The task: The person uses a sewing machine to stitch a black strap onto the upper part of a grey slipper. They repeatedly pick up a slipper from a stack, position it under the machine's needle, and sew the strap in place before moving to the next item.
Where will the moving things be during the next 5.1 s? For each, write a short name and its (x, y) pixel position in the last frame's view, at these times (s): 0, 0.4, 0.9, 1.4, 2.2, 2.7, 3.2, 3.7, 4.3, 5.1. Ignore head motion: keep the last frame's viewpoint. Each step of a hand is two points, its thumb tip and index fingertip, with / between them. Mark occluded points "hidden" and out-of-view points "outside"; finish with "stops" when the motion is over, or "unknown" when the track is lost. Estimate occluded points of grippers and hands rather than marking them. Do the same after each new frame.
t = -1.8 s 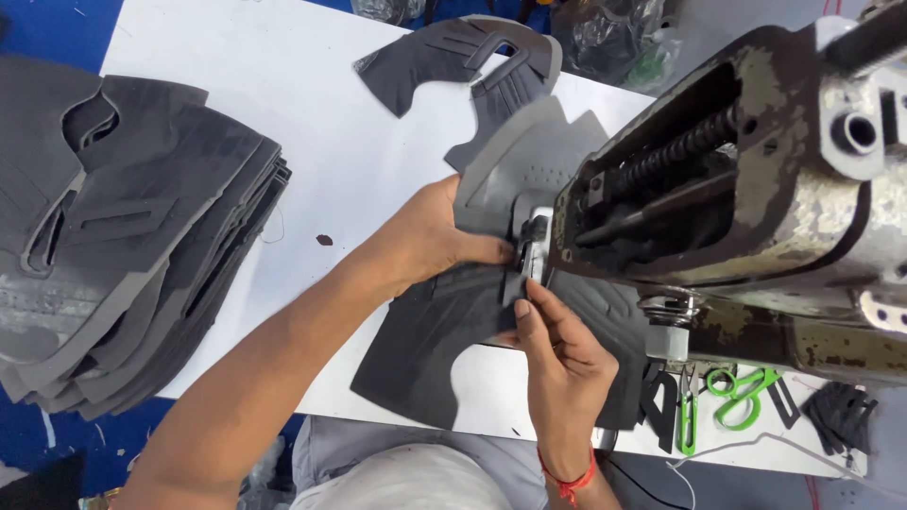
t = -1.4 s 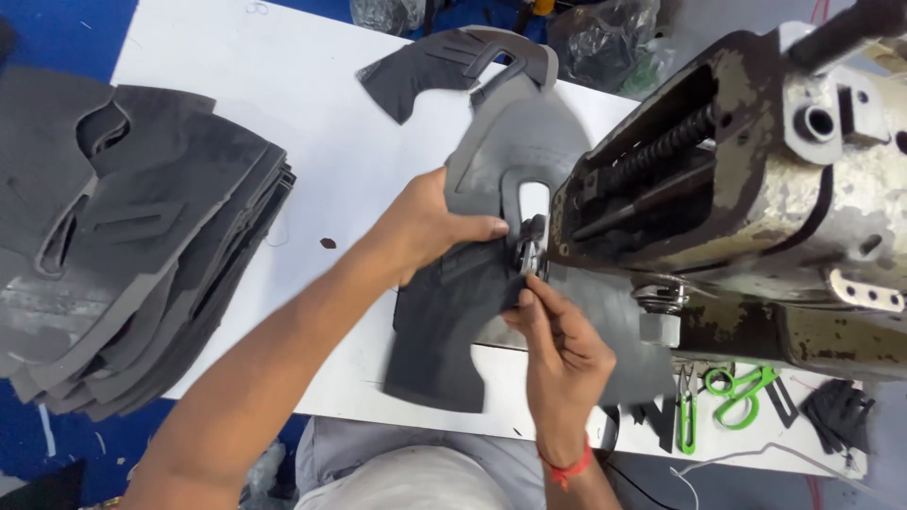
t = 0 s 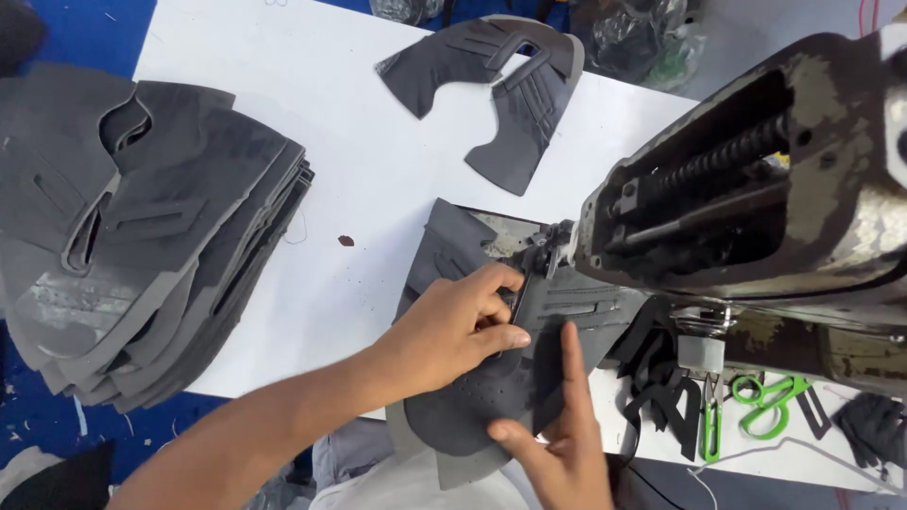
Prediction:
grey slipper upper: (496, 347) (501, 348) (517, 323) (517, 286) (487, 236) (484, 259) (521, 269) (528, 252) (523, 217) (506, 191)
left hand: (525, 342)/(516, 293) (529, 324)/(521, 282) (512, 322)/(497, 316) (512, 294)/(519, 286) (550, 289)/(526, 284) (541, 281)/(504, 276) (539, 293)/(518, 291) (528, 312)/(534, 282) (539, 256)/(555, 229) (520, 229)/(514, 198)
right hand: (501, 418)/(567, 327) (488, 416)/(562, 333) (516, 371)/(577, 304) (531, 323)/(588, 264) (576, 329)/(602, 291) (568, 301)/(588, 263) (540, 379)/(575, 321) (569, 338)/(590, 288) (585, 276)/(590, 262) (700, 294)/(702, 297)

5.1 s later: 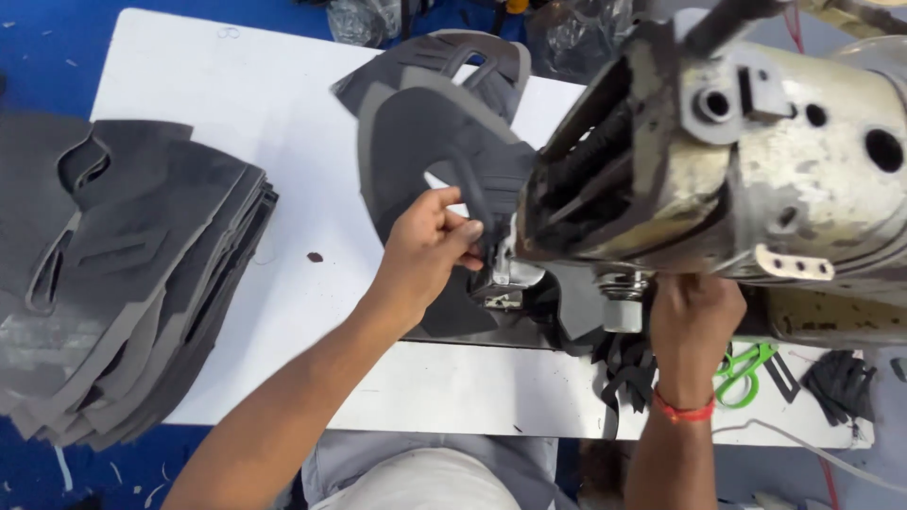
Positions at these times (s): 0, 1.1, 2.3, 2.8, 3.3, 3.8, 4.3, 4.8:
grey slipper upper: (453, 191) (360, 206) stops
grey slipper upper: (78, 248) (78, 248) (25, 233) (386, 338) (527, 412) (527, 357) (485, 321) (484, 315)
black U-shaped strap: hidden (623, 347) (478, 439) (449, 443) hidden hidden hidden (666, 365)
left hand: (478, 228)/(472, 199) (565, 406)/(573, 383) (67, 258)/outside (325, 467)/(311, 380) (427, 431)/(424, 406) (446, 366)/(449, 338) (448, 287)/(456, 269) (457, 383)/(482, 347)
right hand: (662, 276)/(664, 279) (651, 365)/(649, 349) (457, 485)/(450, 452) (420, 475)/(414, 470) unknown

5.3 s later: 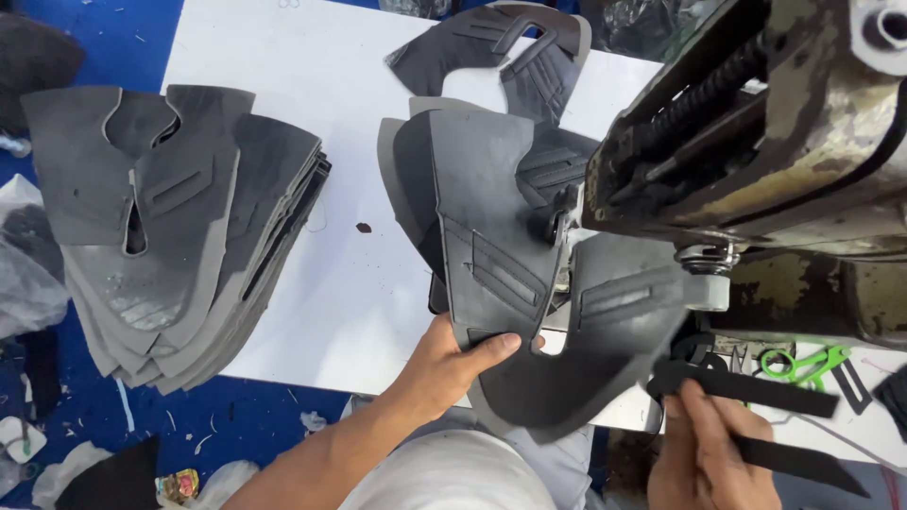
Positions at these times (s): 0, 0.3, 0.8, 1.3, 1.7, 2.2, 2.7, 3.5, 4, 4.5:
grey slipper upper: (536, 297) (528, 300) (527, 300) (536, 303) (539, 299) (539, 301) (541, 299) (524, 286) (529, 272) (531, 263)
black U-shaped strap: (723, 404) (582, 338) (561, 329) (563, 327) (560, 324) (561, 323) (563, 325) (551, 293) (553, 274) (552, 269)
left hand: (516, 343)/(523, 328) (514, 342)/(521, 325) (528, 355)/(530, 324) (532, 354)/(532, 327) (531, 358)/(532, 331) (527, 349)/(530, 334) (531, 346)/(535, 331) (525, 341)/(532, 330) (523, 333)/(529, 318) (540, 318)/(546, 307)
right hand: (680, 401)/(695, 389) (569, 384)/(565, 351) (553, 365)/(558, 323) (623, 368)/(635, 349) (583, 370)/(606, 353) (581, 368)/(605, 352) (585, 363)/(609, 349) (548, 308)/(547, 287) (543, 299)/(542, 270) (555, 281)/(553, 255)

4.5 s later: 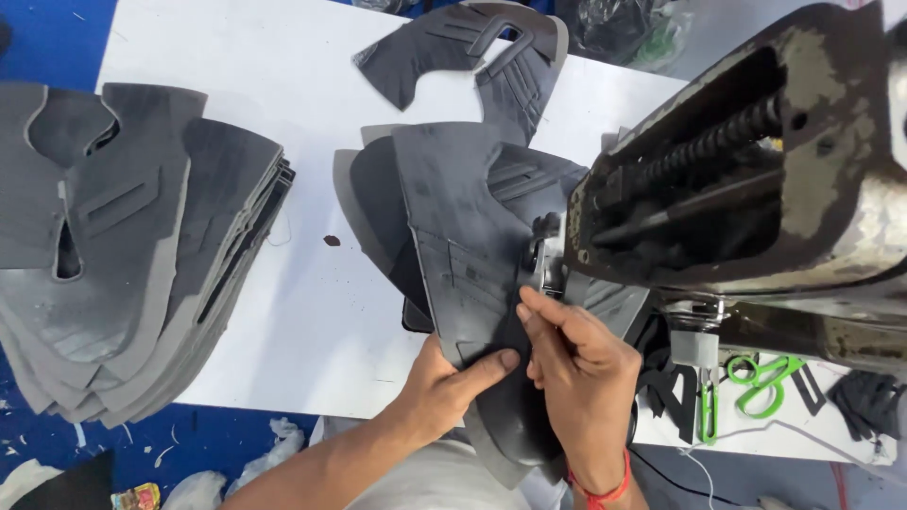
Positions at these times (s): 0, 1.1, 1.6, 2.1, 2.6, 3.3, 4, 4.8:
grey slipper upper: (380, 205) (398, 279) (401, 281) (474, 23) (497, 64) stops
grey slipper upper: (503, 297) (534, 323) (530, 322) (526, 311) (504, 292) (514, 266) (523, 247) (533, 264)
black U-shaped strap: (524, 305) (556, 330) (550, 328) (551, 323) (526, 313) (543, 276) (549, 238) (559, 259)
left hand: (511, 357)/(518, 343) (519, 345)/(529, 318) (515, 340)/(525, 321) (518, 339)/(524, 321) (512, 338)/(518, 318) (528, 307)/(536, 291) (527, 274)/(492, 219) (555, 237)/(574, 217)
right hand: (527, 319)/(526, 290) (493, 212)/(555, 242) (541, 243)/(524, 233) (576, 83)/(585, 73) (566, 326)/(542, 286) (565, 335)/(552, 294) (564, 296)/(572, 277) (556, 307)/(602, 272)

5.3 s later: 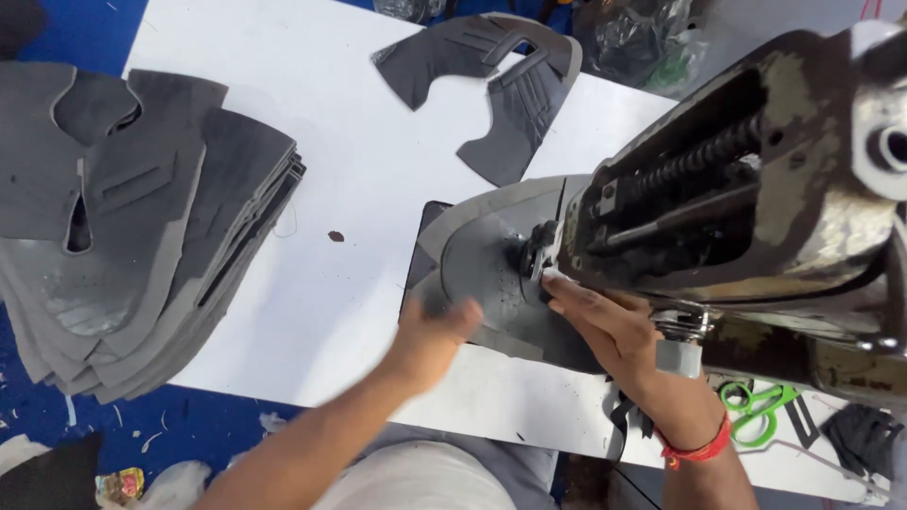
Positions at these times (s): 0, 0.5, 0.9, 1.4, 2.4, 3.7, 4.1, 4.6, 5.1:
grey slipper upper: (510, 266) (527, 272) (524, 293) (508, 289) (489, 290) (479, 247) (495, 222) (468, 266) (486, 333)
black U-shaped strap: (527, 258) (535, 265) (539, 268) (527, 299) (518, 291) (482, 212) (497, 193) (511, 245) (501, 323)
left hand: (461, 324)/(457, 302) (521, 297)/(516, 286) (526, 254)/(530, 217) (519, 275)/(517, 244) (504, 309)/(504, 259) (482, 273)/(477, 245) (487, 214)/(411, 118) (505, 259)/(528, 233) (521, 284)/(506, 275)
right hand: (562, 317)/(574, 292) (552, 307)/(550, 276) (545, 311)/(551, 275) (535, 318)/(545, 282) (521, 333)/(536, 297) (546, 339)/(563, 294) (530, 342)/(544, 296) (593, 328)/(617, 297) (491, 388)/(554, 313)

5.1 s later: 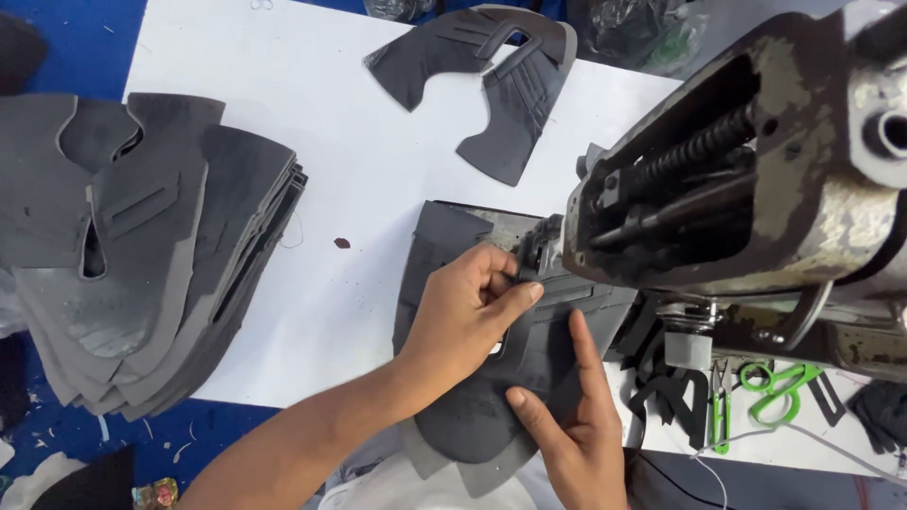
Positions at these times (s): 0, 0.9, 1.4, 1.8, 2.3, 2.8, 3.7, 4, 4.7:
grey slipper upper: (503, 340) (501, 333) (493, 295) (502, 275) (483, 249) (469, 243) (501, 284) (506, 275) (508, 232)
black U-shaped strap: (517, 329) (519, 298) (521, 261) (524, 240) (500, 245) (494, 235) (501, 255) (503, 272) (511, 218)
left hand: (536, 289)/(519, 280) (526, 302)/(477, 281) (497, 299)/(504, 291) (499, 283)/(506, 281) (527, 299)/(514, 283) (539, 283)/(508, 280) (524, 292)/(518, 277) (512, 333)/(514, 297) (527, 284)/(535, 266)
right hand: (512, 396)/(572, 314) (508, 391)/(562, 317) (513, 339)/(570, 276) (539, 316)/(583, 266) (595, 275)/(591, 253) (546, 331)/(578, 284) (535, 399)/(563, 342) (560, 373)/(578, 320) (587, 317)/(610, 286)

